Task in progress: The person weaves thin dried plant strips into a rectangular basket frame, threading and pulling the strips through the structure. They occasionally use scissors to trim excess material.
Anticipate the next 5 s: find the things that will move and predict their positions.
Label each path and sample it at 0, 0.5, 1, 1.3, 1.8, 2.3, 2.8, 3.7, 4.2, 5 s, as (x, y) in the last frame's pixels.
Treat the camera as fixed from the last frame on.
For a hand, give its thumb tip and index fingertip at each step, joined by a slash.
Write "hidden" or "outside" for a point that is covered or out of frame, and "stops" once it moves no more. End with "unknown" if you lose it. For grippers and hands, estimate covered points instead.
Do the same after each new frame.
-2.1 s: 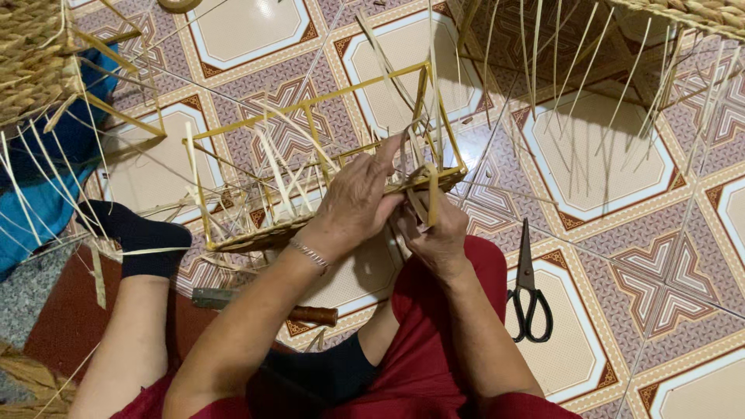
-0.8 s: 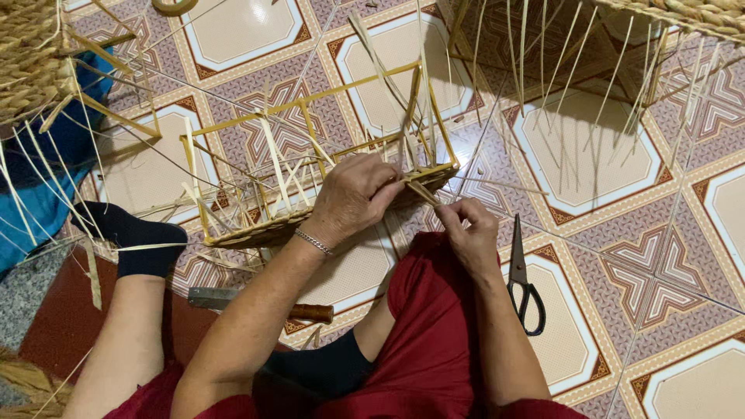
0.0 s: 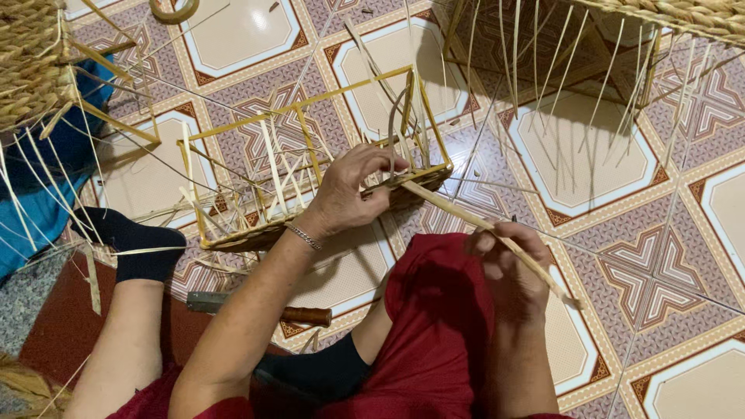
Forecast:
flat tan dried plant strip: (480, 223) (414, 188) (410, 143) (404, 159) (411, 163) (409, 156) (409, 164) (439, 209) (432, 188) (429, 198)
left hand: (381, 186)/(398, 168) (397, 170)/(398, 152) (387, 137)/(391, 131) (416, 159)/(404, 150) (427, 167)/(416, 162) (416, 172)/(410, 166) (372, 184)/(397, 132) (415, 178)/(413, 160) (408, 154)/(393, 169) (390, 133)/(402, 116)
right hand: (499, 251)/(500, 240) (423, 203)/(423, 219) (440, 182)/(452, 168) (425, 183)/(448, 159) (423, 183)/(447, 162) (427, 181)/(445, 173) (419, 191)/(425, 192) (451, 247)/(462, 224) (436, 195)/(445, 204) (447, 213)/(439, 223)

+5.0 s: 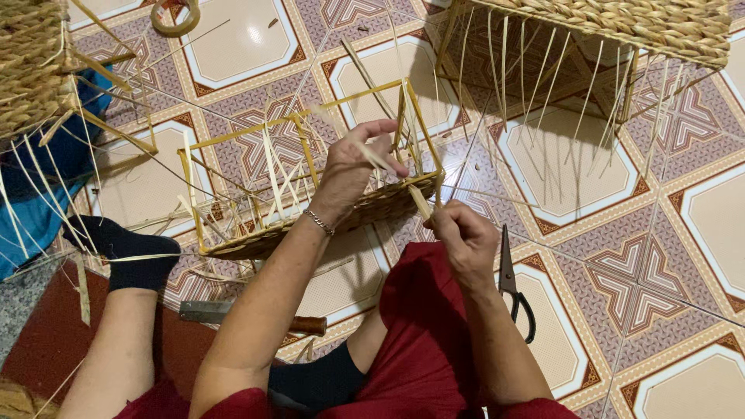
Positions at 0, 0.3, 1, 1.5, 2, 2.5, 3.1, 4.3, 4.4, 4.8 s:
flat tan dried plant strip: (421, 203) (418, 196) (399, 169) (401, 167) (409, 163) (412, 165) (407, 210) (428, 213) (426, 198) (426, 210)
left hand: (384, 140)/(395, 126) (407, 159)/(405, 130) (409, 159)/(404, 157) (405, 175)/(408, 165) (411, 171)/(417, 169) (367, 183)/(383, 147) (393, 188)/(387, 182) (397, 187)/(386, 186) (402, 182)/(392, 186) (407, 200)/(397, 198)
right hand: (439, 216)/(431, 226) (441, 196)/(432, 212) (420, 191)/(439, 185) (420, 187)/(433, 188) (418, 187)/(428, 182) (411, 195)/(415, 191) (405, 257)/(410, 243) (447, 221)/(441, 214) (454, 221)/(445, 208) (459, 212)/(445, 220)

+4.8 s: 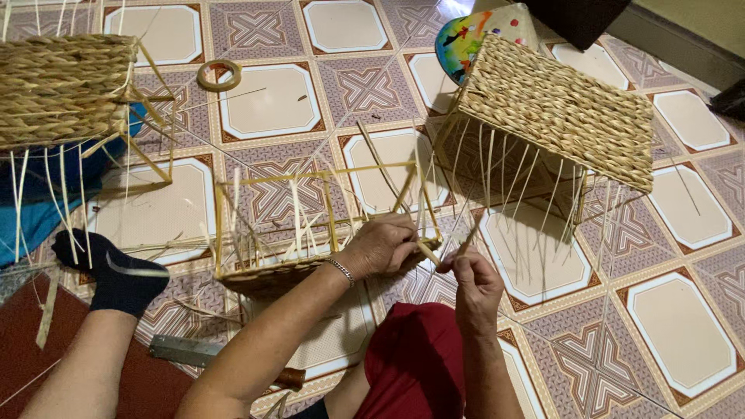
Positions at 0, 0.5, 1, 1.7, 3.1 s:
flat tan dried plant strip: (433, 256) (432, 266) (425, 255) (408, 223) (407, 230)
left hand: (417, 247)/(408, 244) (400, 220)/(419, 209) (408, 224)/(415, 212) (401, 225)/(411, 213) (413, 248)/(418, 239)
right hand: (462, 260)/(450, 266) (451, 257)/(447, 271) (435, 267)/(433, 280) (441, 251)/(449, 240) (429, 255)/(442, 255)

